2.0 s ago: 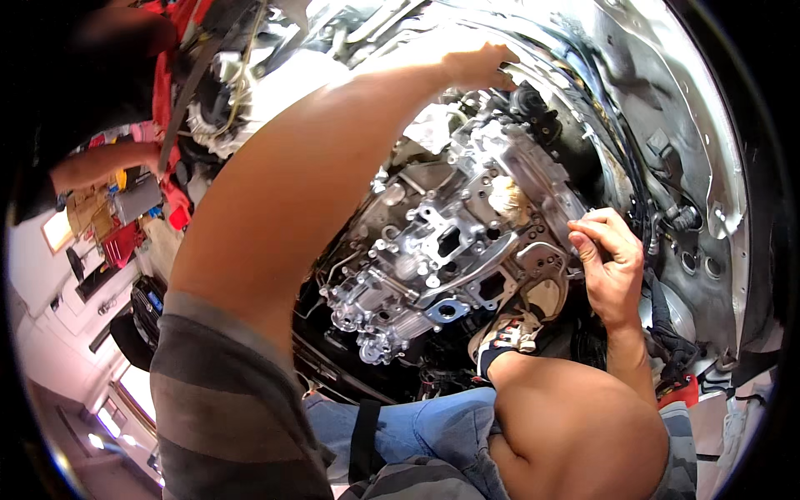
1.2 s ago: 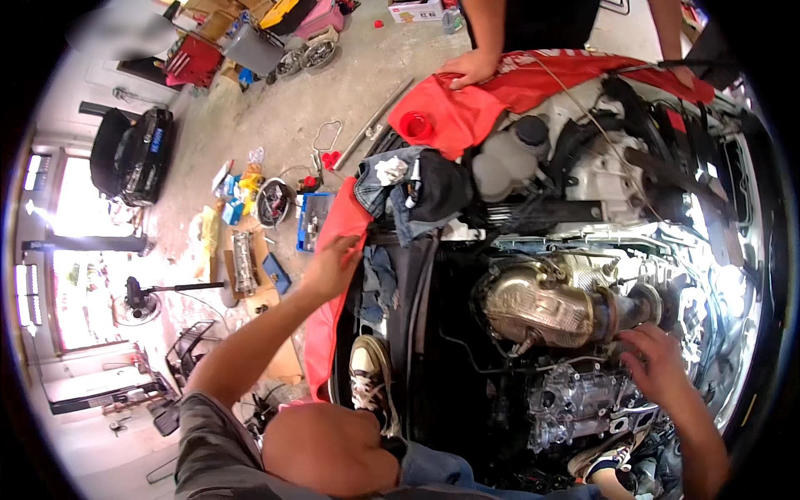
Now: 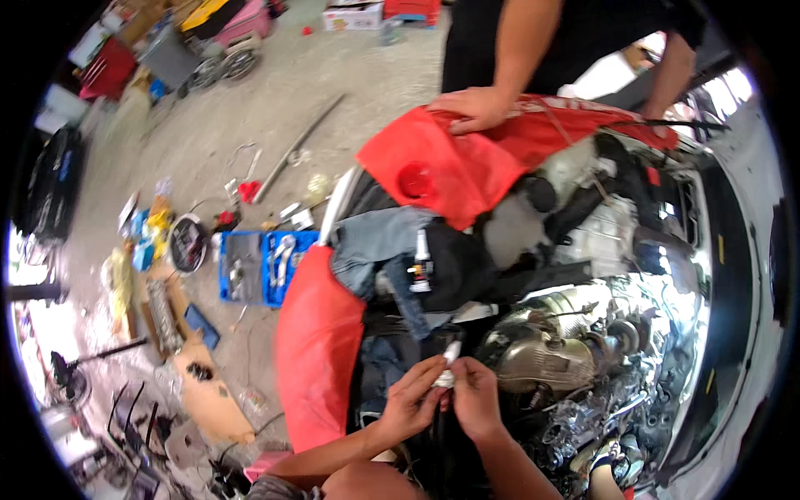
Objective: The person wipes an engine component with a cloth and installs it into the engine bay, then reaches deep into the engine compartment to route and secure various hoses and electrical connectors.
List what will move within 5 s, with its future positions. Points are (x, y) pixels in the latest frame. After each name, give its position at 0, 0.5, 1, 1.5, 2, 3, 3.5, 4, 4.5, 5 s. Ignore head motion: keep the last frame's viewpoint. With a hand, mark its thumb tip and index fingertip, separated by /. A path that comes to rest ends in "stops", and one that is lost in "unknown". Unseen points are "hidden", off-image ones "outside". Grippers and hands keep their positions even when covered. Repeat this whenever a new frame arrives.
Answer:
crumpled white wiping cloth: (446, 371) (435, 369) (453, 382) (439, 381) (424, 377) (403, 381) (416, 380) (391, 387) (364, 394) (378, 386)
left hand: (438, 386)/(444, 364) (434, 376)/(444, 350) (426, 399)/(437, 379) (419, 406)/(422, 379) (406, 402)/(396, 376) (392, 386)/(392, 378) (382, 392)/(381, 384) (379, 393)/(377, 385) (338, 390)/(338, 381) (351, 394)/(364, 388)
right hand: (453, 360)/(442, 372) (445, 380)/(432, 369) (446, 370)/(437, 370) (444, 362)/(436, 362) (422, 373)/(421, 372) (406, 392)/(407, 384) (429, 371)/(438, 367) (402, 391)/(414, 399) (413, 384)/(418, 386) (406, 370)/(390, 387)

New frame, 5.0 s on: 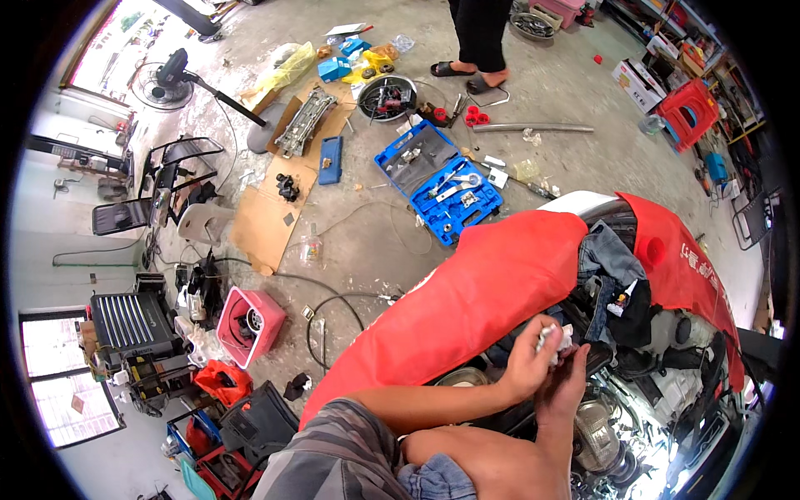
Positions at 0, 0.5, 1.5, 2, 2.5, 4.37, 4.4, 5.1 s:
crumpled white wiping cloth: (558, 341) (560, 348) (580, 358) (592, 362) (572, 369) (572, 373) (570, 374) (550, 350)
left hand: (556, 329)/(558, 333) (554, 325)/(560, 339) (585, 359)/(592, 351) (583, 365)/(586, 358) (569, 388)/(577, 368) (565, 378)/(573, 378) (564, 374)/(573, 377) (548, 343)/(551, 350)
right hand: (591, 346)/(567, 349) (600, 338)/(574, 366) (591, 348)/(573, 357) (616, 358)/(589, 357) (600, 345)/(569, 364) (613, 353)/(580, 365) (613, 353)/(581, 364) (563, 357)/(563, 341)

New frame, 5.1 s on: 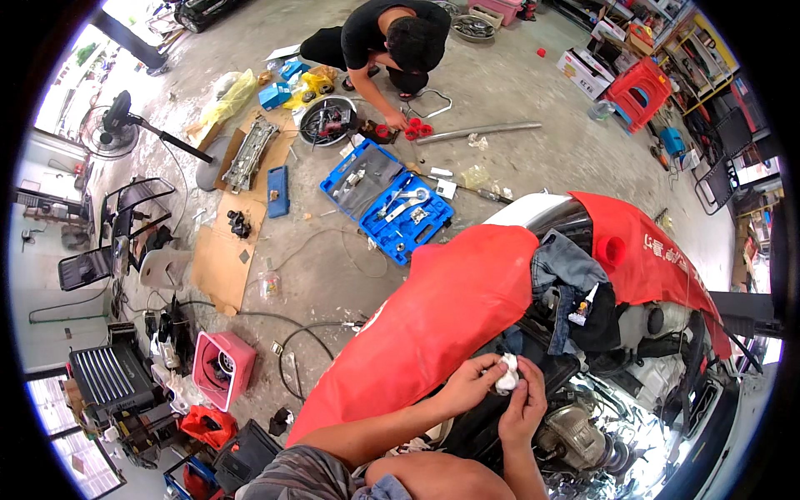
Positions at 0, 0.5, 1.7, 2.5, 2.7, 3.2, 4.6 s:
crumpled white wiping cloth: (508, 374) (506, 374) (499, 378) (502, 383) (495, 380) (480, 365) (539, 386)
left hand: (505, 367)/(509, 372) (500, 369)/(505, 362) (488, 354)/(491, 356) (499, 363)/(496, 358) (492, 357)/(491, 357) (492, 362)/(491, 366) (557, 329)/(550, 349)
right hand: (521, 381)/(520, 364) (509, 381)/(513, 377) (515, 383)/(518, 383) (514, 381)/(517, 389) (510, 382)/(517, 388) (482, 395)/(485, 384) (551, 368)/(511, 359)

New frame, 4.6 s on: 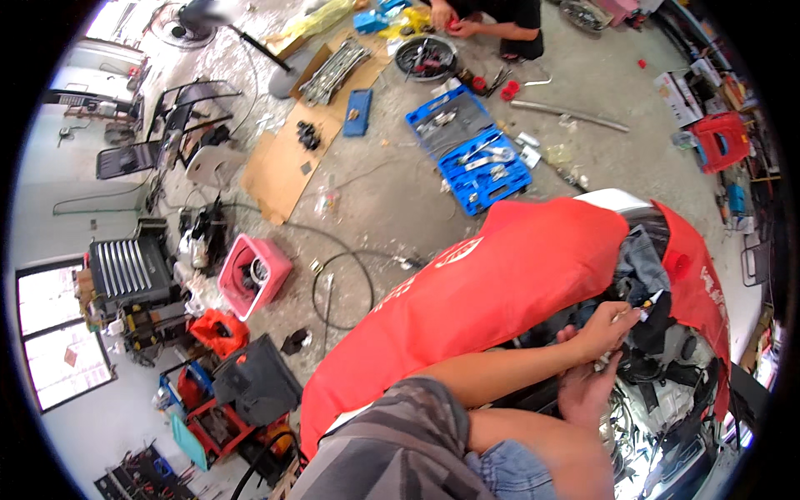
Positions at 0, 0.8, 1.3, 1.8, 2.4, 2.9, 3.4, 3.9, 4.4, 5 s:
crumpled white wiping cloth: (602, 362) (604, 398) (572, 374) (557, 378) (553, 377) (554, 376) (554, 378) (564, 380) (553, 329) hidden
left hand: (637, 311)/(624, 330) (636, 333)/(661, 323) (433, 91)/(405, 78) (355, 69)/(342, 48) (371, 89)/(362, 68) (368, 73)/(356, 55) (390, 74)/(386, 75) (498, 140)/(490, 133) (539, 331)/(572, 320) (604, 389)/(628, 384)
right hand: (618, 348)/(585, 329) (623, 372)/(610, 345) (594, 366)/(566, 364) (571, 369)/(553, 373) (568, 368)/(550, 373) (567, 367)/(549, 370) (567, 370)/(550, 373) (577, 374)/(560, 369) (578, 404)/(582, 390) outside

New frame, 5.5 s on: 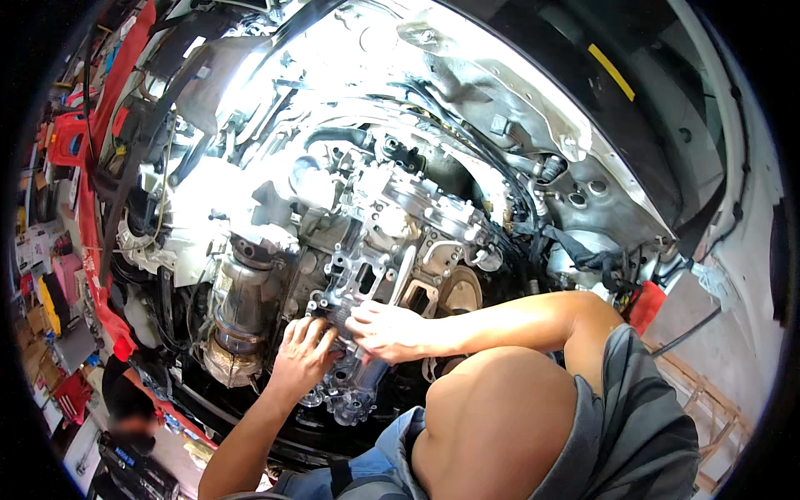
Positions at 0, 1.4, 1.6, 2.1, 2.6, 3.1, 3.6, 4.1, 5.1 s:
steel ratchet wrench: (400, 282) (457, 146) (454, 170) (359, 348) (382, 379) (384, 390) (385, 371) (396, 366) (423, 259)
small metal socket: hidden (402, 145) (389, 207) (360, 358) (397, 384) (394, 396) (392, 375) (367, 389) (361, 340)
left hand: (336, 356)/(334, 328) (406, 159)/(401, 145) (381, 199)/(384, 177) (372, 371)/(359, 361) (406, 391)/(390, 388) (399, 403)/(385, 406) (405, 386)/(394, 384) (368, 391)/(364, 394) (371, 348)/(361, 342)
right hand: (363, 357)/(364, 340) (438, 117)/(422, 130) (456, 149)/(396, 188) (369, 367)/(345, 337) (398, 389)/(391, 378) (401, 399)/(397, 383) (395, 391)/(391, 387) (398, 392)/(397, 385) (399, 258)/(403, 244)

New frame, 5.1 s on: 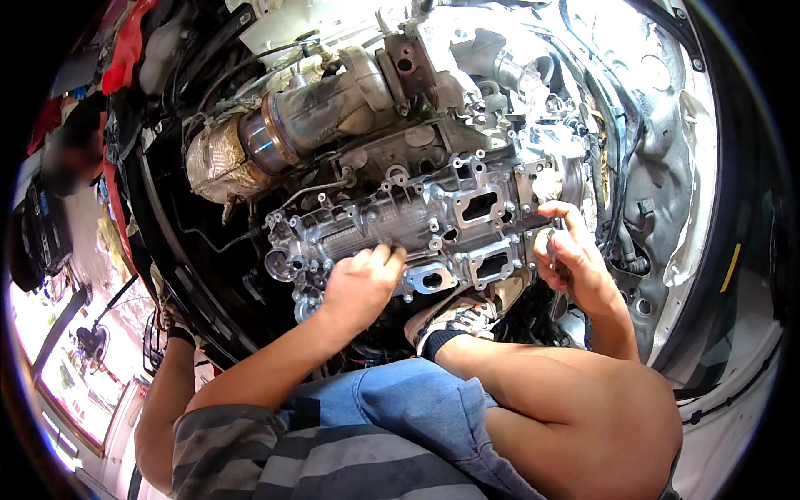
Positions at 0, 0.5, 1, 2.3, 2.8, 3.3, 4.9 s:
steel ratchet wrench: (559, 246) (581, 274) (570, 291) (553, 256) (479, 256) (491, 244) (491, 244)
small metal socket: (398, 254) (512, 271) (557, 290) (550, 243) (346, 178) (412, 196) hidden
left hand: (402, 269)/(396, 256) (514, 288)/(514, 264) (566, 296)/(558, 290) (560, 225)/(552, 247) (337, 174)/(345, 171) (405, 203)/(411, 199) (501, 165)/(503, 159)
right hand: (560, 231)/(540, 214) (617, 260)/(570, 230) (618, 289)/(564, 247) (609, 249)/(569, 229) (410, 286)/(373, 265) (546, 180)/(543, 167) (554, 130)/(553, 144)

